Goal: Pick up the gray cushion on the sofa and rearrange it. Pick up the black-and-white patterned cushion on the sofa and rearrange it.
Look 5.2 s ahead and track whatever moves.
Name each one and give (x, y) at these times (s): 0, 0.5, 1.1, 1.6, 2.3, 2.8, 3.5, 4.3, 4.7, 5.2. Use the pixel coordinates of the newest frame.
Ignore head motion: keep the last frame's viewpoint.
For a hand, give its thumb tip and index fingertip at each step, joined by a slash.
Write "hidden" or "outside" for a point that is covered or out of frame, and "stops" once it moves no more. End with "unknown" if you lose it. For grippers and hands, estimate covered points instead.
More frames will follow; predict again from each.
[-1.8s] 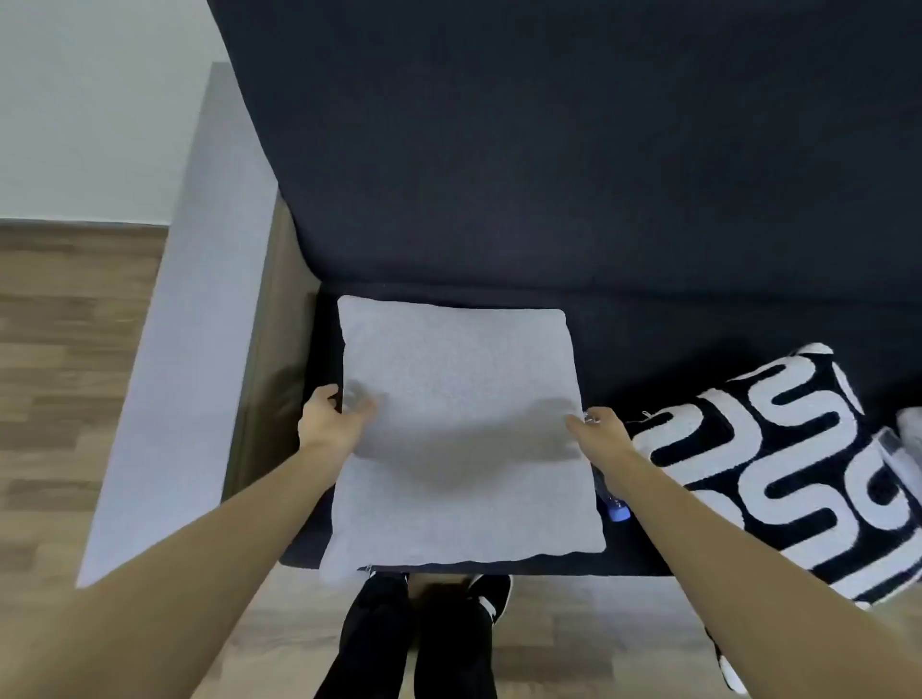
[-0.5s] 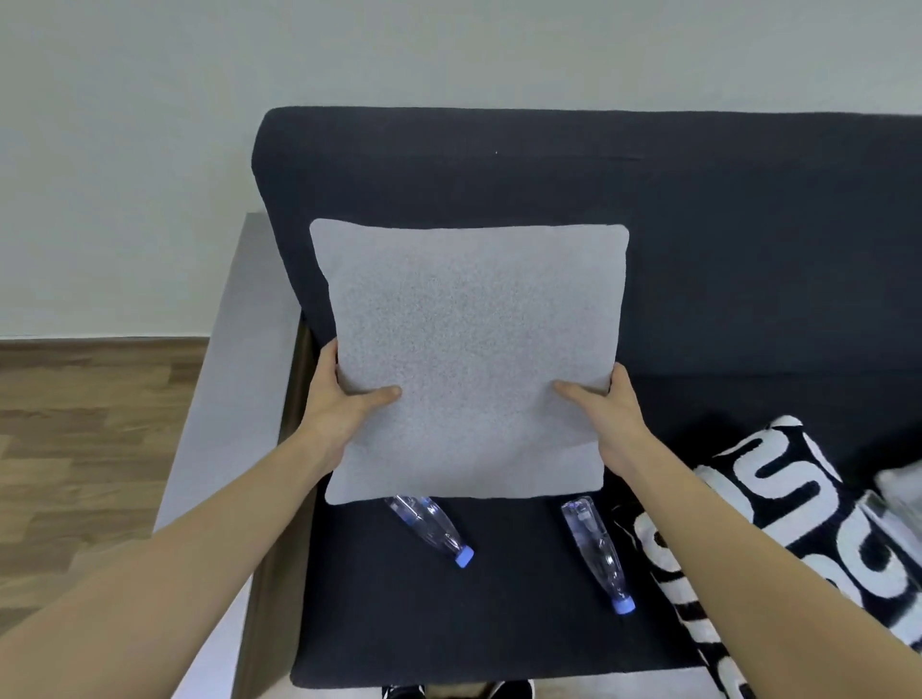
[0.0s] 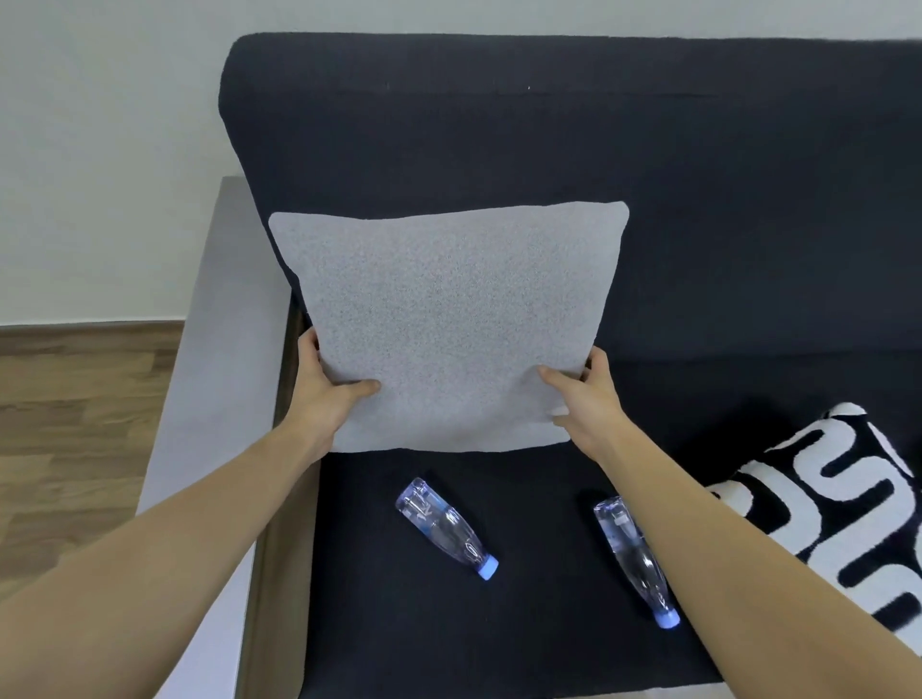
gray cushion: (454, 329) (445, 333) (407, 329) (407, 329) (407, 329) (407, 329) (407, 329) (407, 329) (407, 329) hidden
black-and-white patterned cushion: (836, 519) (836, 519) (836, 519) (836, 519) (815, 576) (838, 548) (786, 310) (737, 318) (694, 323) (694, 323)
left hand: (386, 386)/(333, 326) (384, 376)/(320, 332) (618, 409)/(622, 396) (806, 535)/(776, 521) (780, 561)/(692, 569) (826, 516)/(736, 507) (818, 323)/(753, 281) (812, 311)/(801, 315) outside outside
right hand: (538, 372)/(566, 344) (536, 367)/(561, 345) (786, 444)/(781, 433) outside (915, 509)/(908, 509) outside outside outside outside outside

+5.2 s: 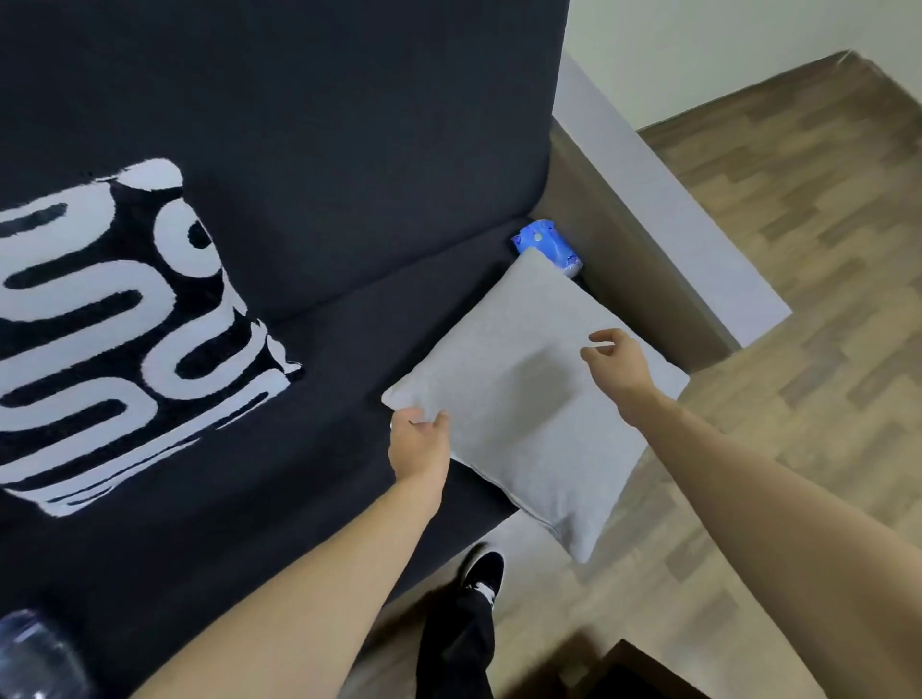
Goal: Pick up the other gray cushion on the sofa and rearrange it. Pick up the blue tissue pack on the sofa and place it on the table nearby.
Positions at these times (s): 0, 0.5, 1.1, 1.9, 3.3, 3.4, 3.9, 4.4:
gray cushion: (533, 396) (546, 391) (547, 396) (431, 219) (366, 205) stops
left hand: (440, 413)/(424, 410) (498, 404)/(451, 430) (498, 399)/(451, 416) (381, 235)/(301, 217) (469, 248)/(474, 249) (500, 247)/(506, 244) (553, 212)/(551, 208) (547, 224)/(536, 218)
right hand: (586, 350)/(590, 339) (607, 316)/(620, 296) (592, 300)/(592, 305) (540, 176)/(547, 171) (616, 248)/(614, 248) (631, 258)/(631, 257) (600, 260)/(595, 268) (562, 264)/(563, 281)

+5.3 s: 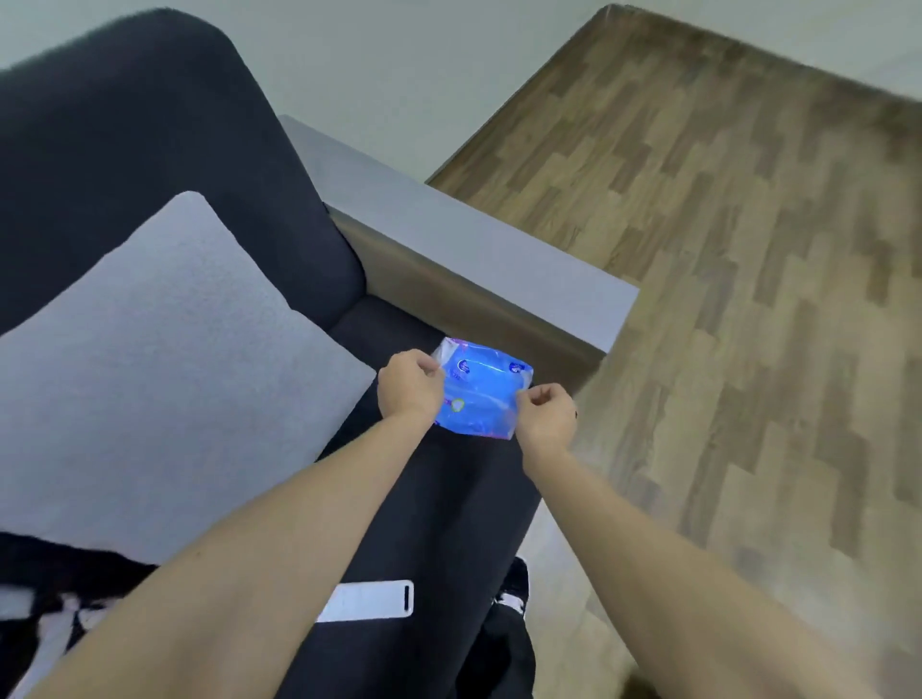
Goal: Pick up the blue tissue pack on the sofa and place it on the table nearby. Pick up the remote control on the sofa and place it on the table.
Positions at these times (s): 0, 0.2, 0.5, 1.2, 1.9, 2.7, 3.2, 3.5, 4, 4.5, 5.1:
blue tissue pack: (480, 389) (563, 460) (746, 629) outside outside stops
white remote control: (360, 601) (360, 601) (360, 601) (360, 601) (360, 601) (360, 601) (340, 604) (353, 625) (385, 630) outside outside
left hand: (431, 372)/(438, 371) (516, 443)/(526, 444) (709, 615)/(715, 612) outside outside (315, 626)/(325, 625) (317, 628)/(316, 619) (331, 626)/(323, 617) (371, 620)/(373, 594) outside outside
right hand: (526, 395)/(525, 400) (618, 477)/(618, 481) (838, 680)/(838, 688) outside outside (424, 622)/(428, 609) (348, 618)/(360, 582) (342, 633)/(361, 608) (383, 625)/(389, 604) outside outside

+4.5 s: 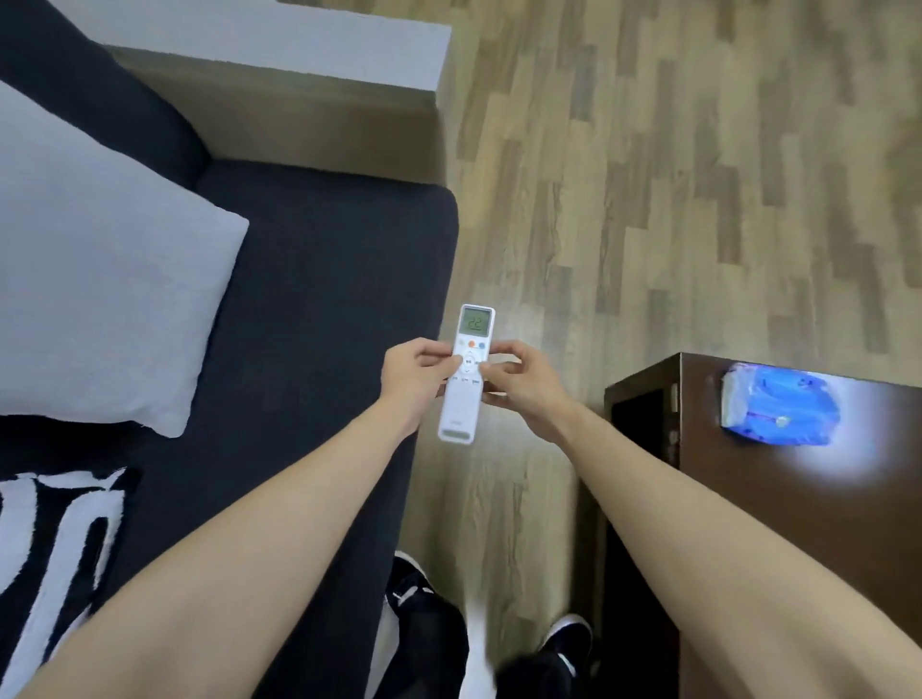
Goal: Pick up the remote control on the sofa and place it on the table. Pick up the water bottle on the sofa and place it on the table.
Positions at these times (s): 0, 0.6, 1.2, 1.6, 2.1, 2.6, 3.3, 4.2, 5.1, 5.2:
white remote control: (467, 373) (785, 500) (811, 515) (815, 502) (793, 496) stops
left hand: (458, 363)/(453, 357) (802, 535)/(789, 492) (798, 529)/(811, 505) (799, 506)/(810, 481) (817, 487)/(810, 486) (524, 533)/(528, 537) outside outside outside/(389, 678) outside/(488, 636)
right hand: (477, 367)/(479, 357) (806, 519)/(810, 520) (839, 544)/(860, 525) (852, 542)/(841, 513) (861, 534)/(866, 517) (583, 536)/(577, 540) outside outside outside/(394, 673) outside/(496, 640)

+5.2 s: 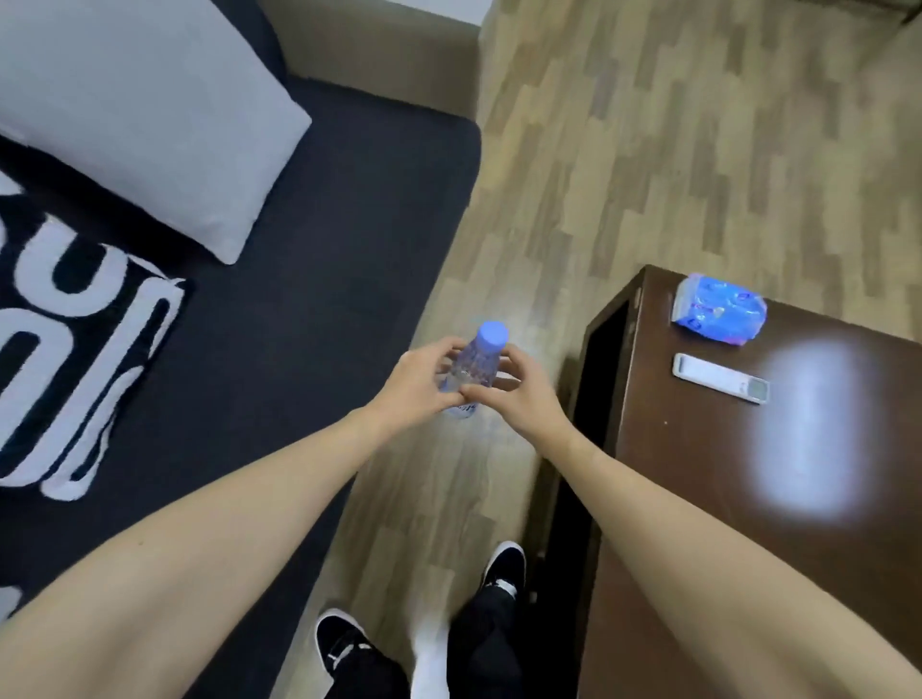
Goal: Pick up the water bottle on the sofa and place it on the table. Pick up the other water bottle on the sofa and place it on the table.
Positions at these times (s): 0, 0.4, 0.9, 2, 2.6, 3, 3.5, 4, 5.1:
clear water bottle with blue cap: (474, 369) (698, 410) (737, 425) stops
clear water bottle with blue cap: outside outside outside outside outside outside outside outside (211, 589)
left hand: (474, 399)/(472, 357) (698, 425)/(716, 399) (744, 439)/(756, 405) (458, 441)/(456, 462) outside outside outside outside (225, 614)/(215, 565)
right hand: (464, 392)/(477, 362) (698, 424)/(719, 403) (742, 432)/(774, 415) (512, 429)/(505, 451) outside outside outside outside (194, 630)/(226, 567)

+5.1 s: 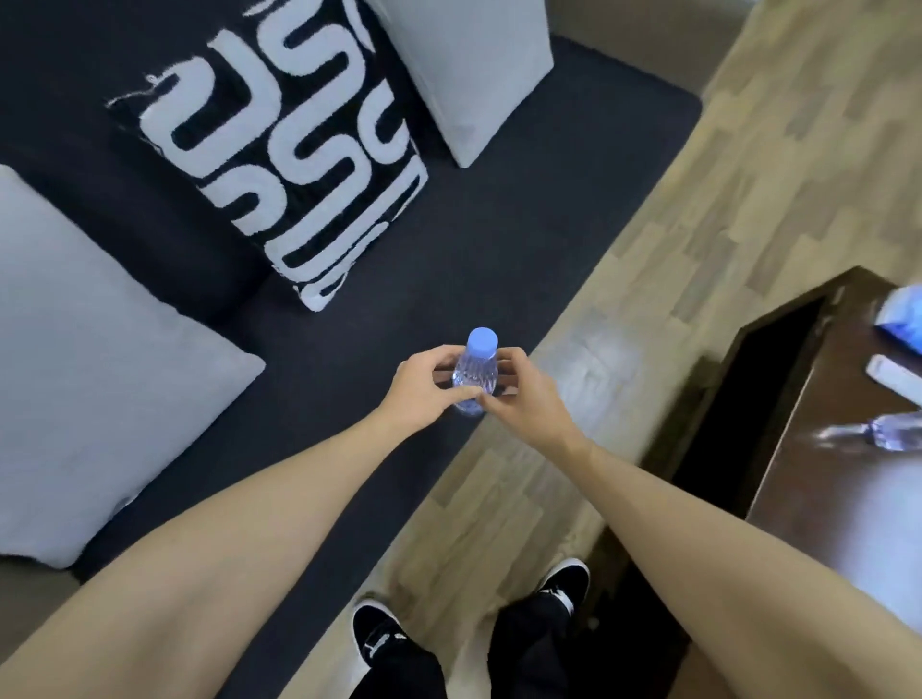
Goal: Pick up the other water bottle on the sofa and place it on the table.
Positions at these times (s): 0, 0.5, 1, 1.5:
clear water bottle with blue cap: (475, 372) outside outside outside
left hand: (481, 395)/(477, 358) (829, 469)/(834, 426) outside outside
right hand: (468, 392)/(487, 362) (836, 462)/(865, 445) outside outside

